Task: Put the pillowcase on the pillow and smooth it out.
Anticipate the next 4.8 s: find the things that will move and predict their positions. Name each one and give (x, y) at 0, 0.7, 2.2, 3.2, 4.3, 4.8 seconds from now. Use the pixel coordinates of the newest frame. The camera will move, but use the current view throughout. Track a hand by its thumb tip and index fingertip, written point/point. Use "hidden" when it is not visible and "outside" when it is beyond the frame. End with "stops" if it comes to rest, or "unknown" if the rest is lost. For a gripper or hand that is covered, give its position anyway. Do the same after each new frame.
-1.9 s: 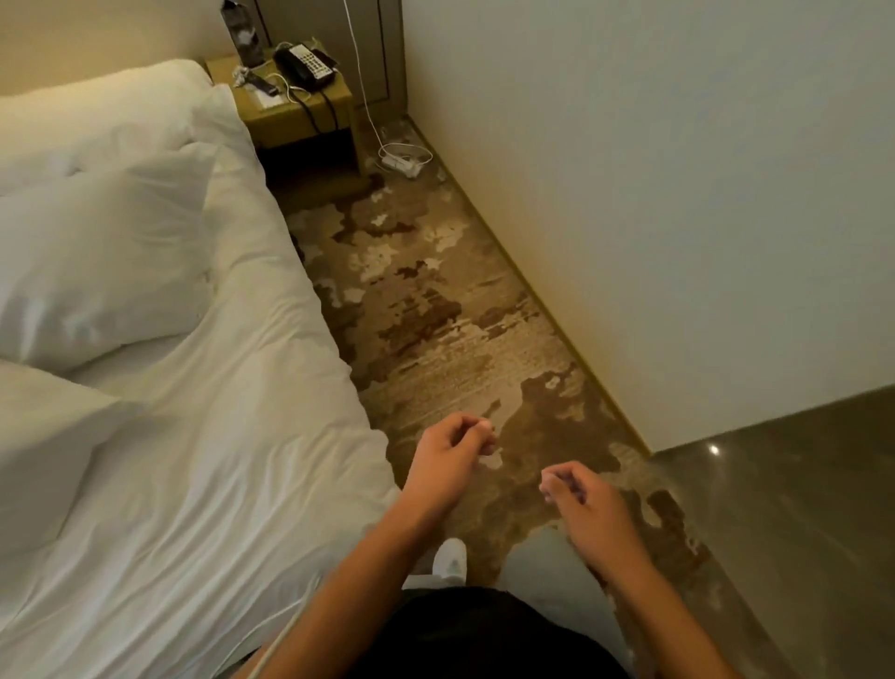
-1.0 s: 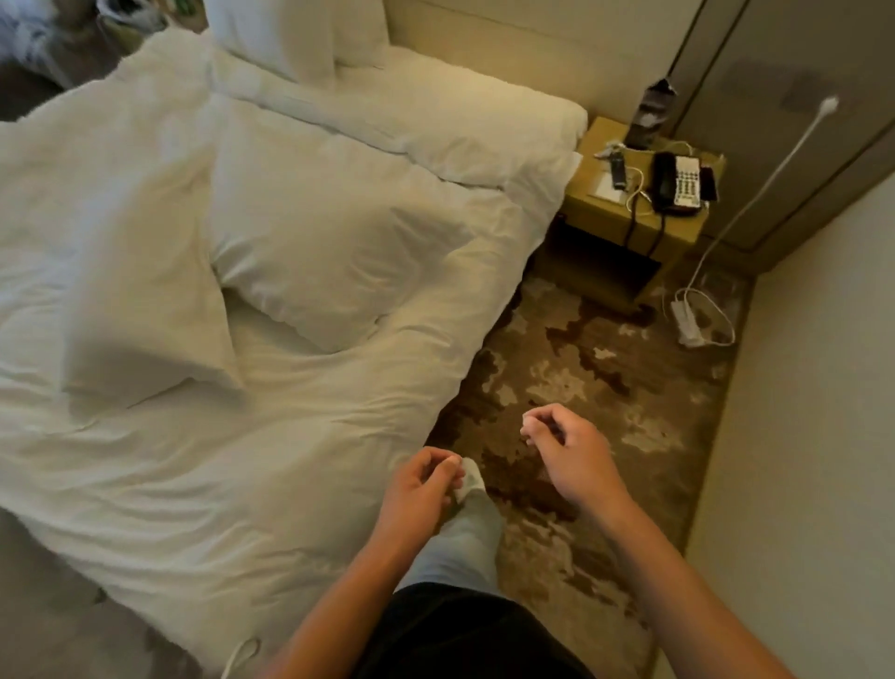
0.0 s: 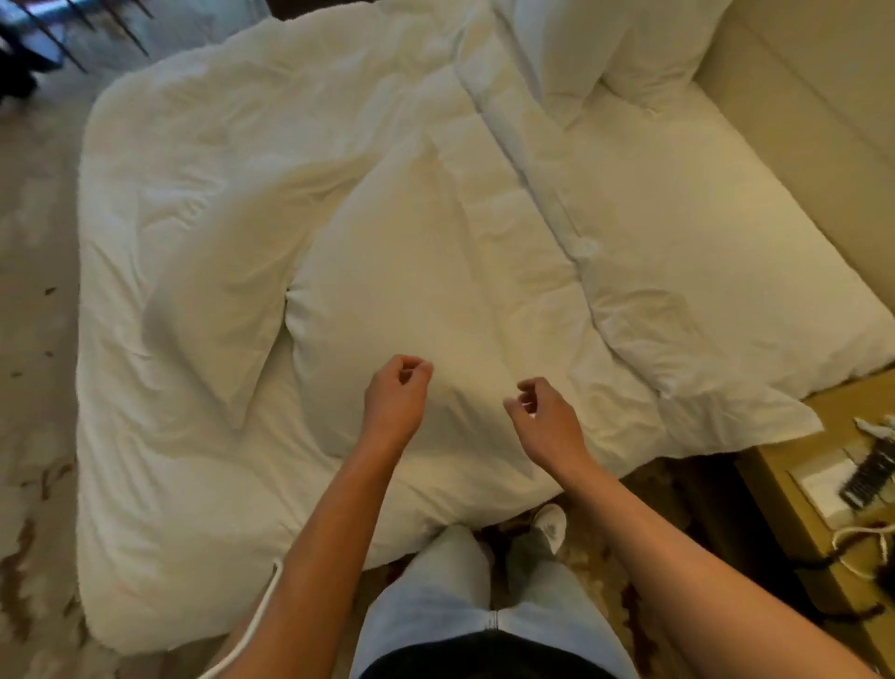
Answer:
large white pillow: (413, 308) (387, 295) (611, 336) (840, 147) (652, 336) (656, 333)
left hand: (424, 363)/(427, 365) (425, 350)/(395, 326) (637, 242)/(637, 245) outside (619, 222)/(612, 227) (606, 209)/(597, 216)
right hand: (506, 398)/(517, 387) (460, 313)/(473, 328) (681, 256)/(683, 268) outside (805, 235)/(811, 237) (812, 208)/(826, 227)

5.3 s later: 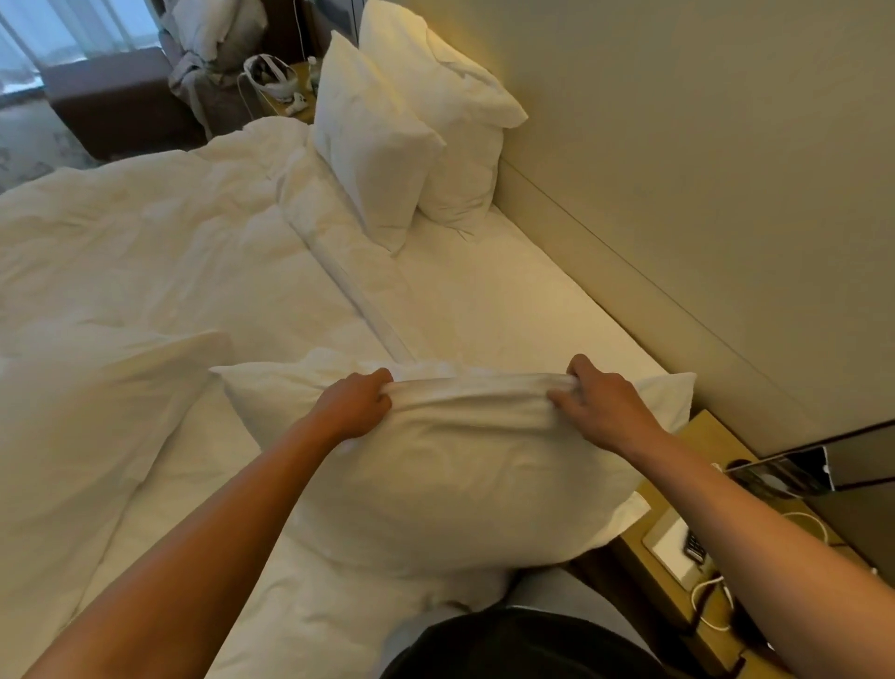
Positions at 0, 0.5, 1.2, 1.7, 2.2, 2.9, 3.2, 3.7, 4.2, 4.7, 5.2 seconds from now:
large white pillow: (461, 469) (447, 454) (457, 464) (461, 465) (466, 444) (617, 268) (622, 290) (628, 275) (618, 270) (601, 232) (543, 239)
left hand: (381, 393)/(385, 388) (364, 350)/(363, 362) (358, 390)/(354, 393) (352, 387)/(351, 394) (346, 330)/(355, 347) (514, 149)/(520, 161) (533, 204)/(536, 216) (542, 205)/(544, 215) (532, 202)/(533, 214) (540, 136)/(545, 150) (496, 157)/(498, 168)
right hand: (553, 389)/(573, 388) (551, 369)/(566, 387) (546, 386)/(565, 402) (546, 396)/(562, 417) (579, 346)/(587, 370) (794, 208)/(784, 243) (727, 269)/(722, 292) (695, 254)/(695, 265) (683, 252)/(689, 267) (706, 205)/(702, 230) (643, 219)/(639, 241)

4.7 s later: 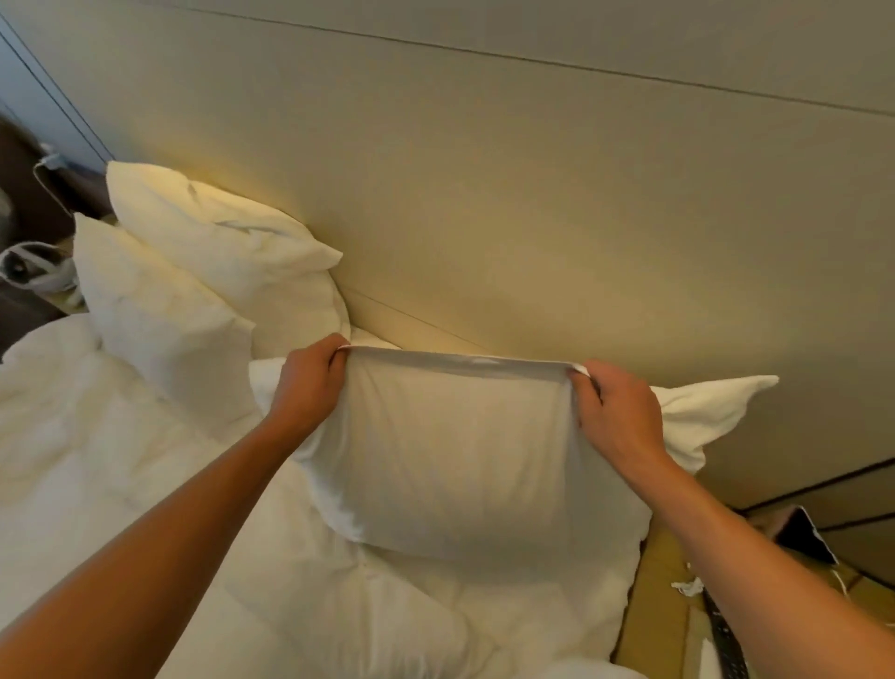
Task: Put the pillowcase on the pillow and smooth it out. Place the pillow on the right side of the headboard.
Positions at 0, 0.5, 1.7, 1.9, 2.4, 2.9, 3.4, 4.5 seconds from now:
large white pillow: (468, 451) (396, 477) (440, 381) (440, 386) (412, 389) (430, 361) (450, 346) (458, 388)
left hand: (339, 345)/(355, 355) (298, 377)/(310, 382) (385, 387)/(369, 360) (383, 393)/(366, 367) (390, 409)/(351, 364) (414, 393)/(381, 363) (469, 365)/(423, 337) (323, 658)/(293, 657)
right hand: (578, 371)/(587, 402) (513, 412)/(519, 444) (450, 342)/(469, 309) (398, 325)/(431, 293) (385, 321)/(387, 320) (435, 360)/(466, 332) (499, 322)/(516, 330) (384, 548)/(368, 509)

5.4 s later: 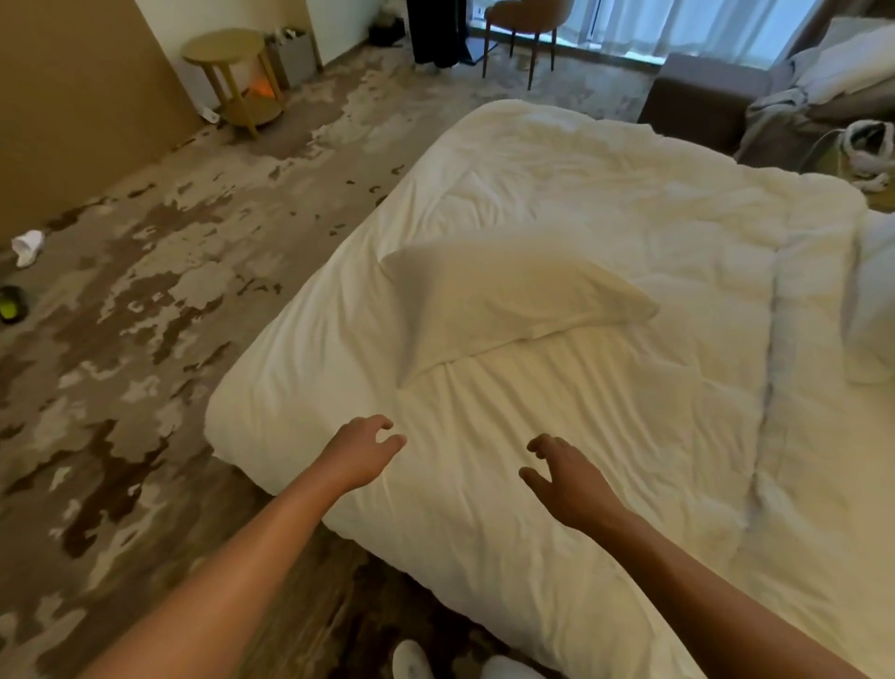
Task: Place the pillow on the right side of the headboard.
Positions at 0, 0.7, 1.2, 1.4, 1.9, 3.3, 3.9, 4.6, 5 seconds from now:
smaller white pillow: (503, 297) (503, 297) (502, 283) (498, 292) (511, 295) (451, 355) (461, 382) (573, 482) (740, 588)
left hand: (405, 434)/(391, 423) (422, 264)/(413, 265) (438, 236)/(425, 235) (445, 236)/(430, 245) (456, 251)/(445, 244) (404, 346)/(384, 334) (410, 361)/(402, 357) (536, 374)/(526, 367) (770, 468)/(755, 448)
right hand: (524, 469)/(531, 449) (483, 277)/(493, 264) (464, 267)/(494, 259) (466, 274)/(494, 264) (479, 304)/(507, 292) (450, 331)/(472, 305) (482, 346)/(509, 356) (630, 444)/(667, 483) outside

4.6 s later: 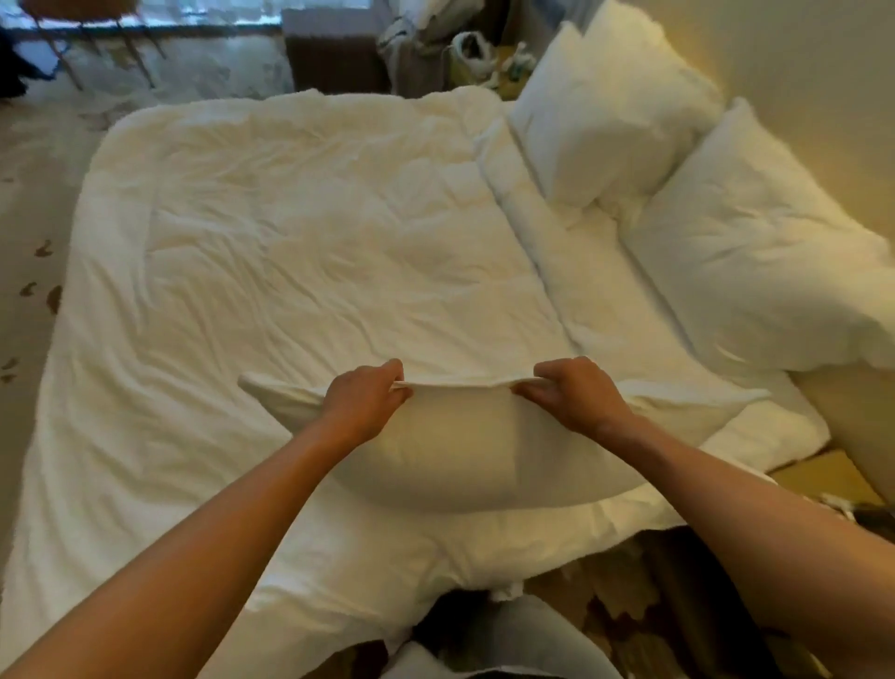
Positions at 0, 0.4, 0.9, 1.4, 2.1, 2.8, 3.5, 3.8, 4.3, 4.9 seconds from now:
smaller white pillow: (489, 441) (647, 417) (731, 396) (710, 388) (679, 370) (673, 364) (787, 291) (768, 299) (734, 257) (696, 253)
left hand: (409, 385)/(395, 384) (604, 335)/(587, 327) (695, 347)/(688, 338) (652, 328)/(643, 333) (635, 299)/(630, 308) (623, 282)/(620, 296) (765, 182)/(754, 195) (734, 201)/(726, 214) (731, 144)/(724, 153) (673, 251)/(662, 229)
right hand: (519, 387)/(562, 397) (720, 355)/(762, 378) (787, 371)/(815, 390) (799, 362)/(798, 370) (785, 333)/(784, 344) (780, 323)/(779, 336) outside (869, 298)/(858, 312) (823, 241)/(815, 253) (701, 237)/(730, 227)

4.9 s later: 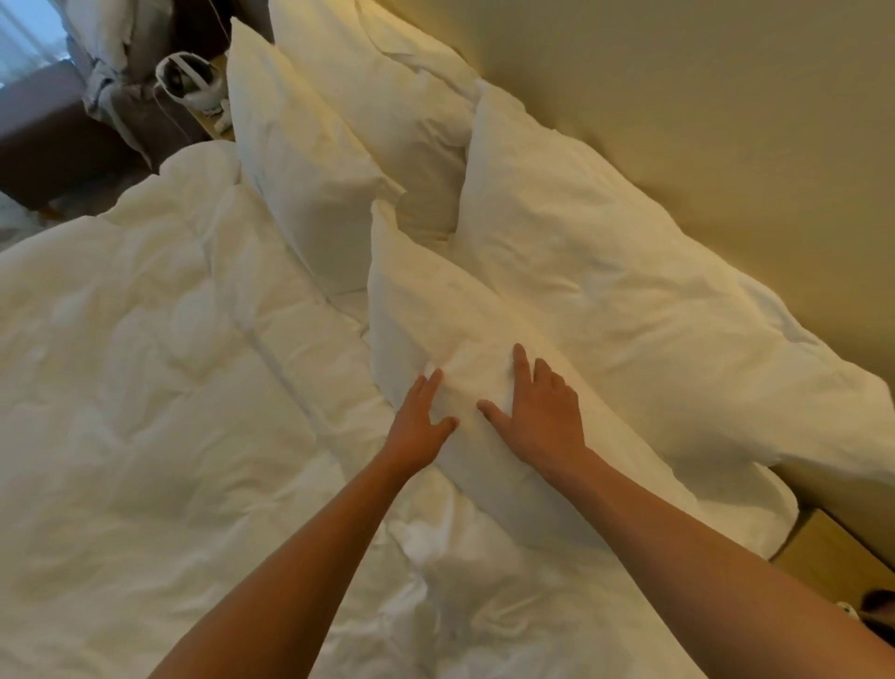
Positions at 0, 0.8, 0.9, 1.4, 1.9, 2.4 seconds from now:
smaller white pillow: (496, 392) (542, 368) (547, 365) (490, 398) (524, 385) (542, 394)
left hand: (456, 418)/(434, 372) (563, 361)/(489, 334) (566, 360)/(493, 332) (493, 399)/(426, 368) (555, 437)/(492, 395) (582, 454)/(523, 420)
right hand: (480, 398)/(524, 346) (572, 315)/(574, 323) (574, 312)/(575, 319) (492, 340)/(493, 356) (576, 368)/(594, 370) (633, 389)/(634, 364)

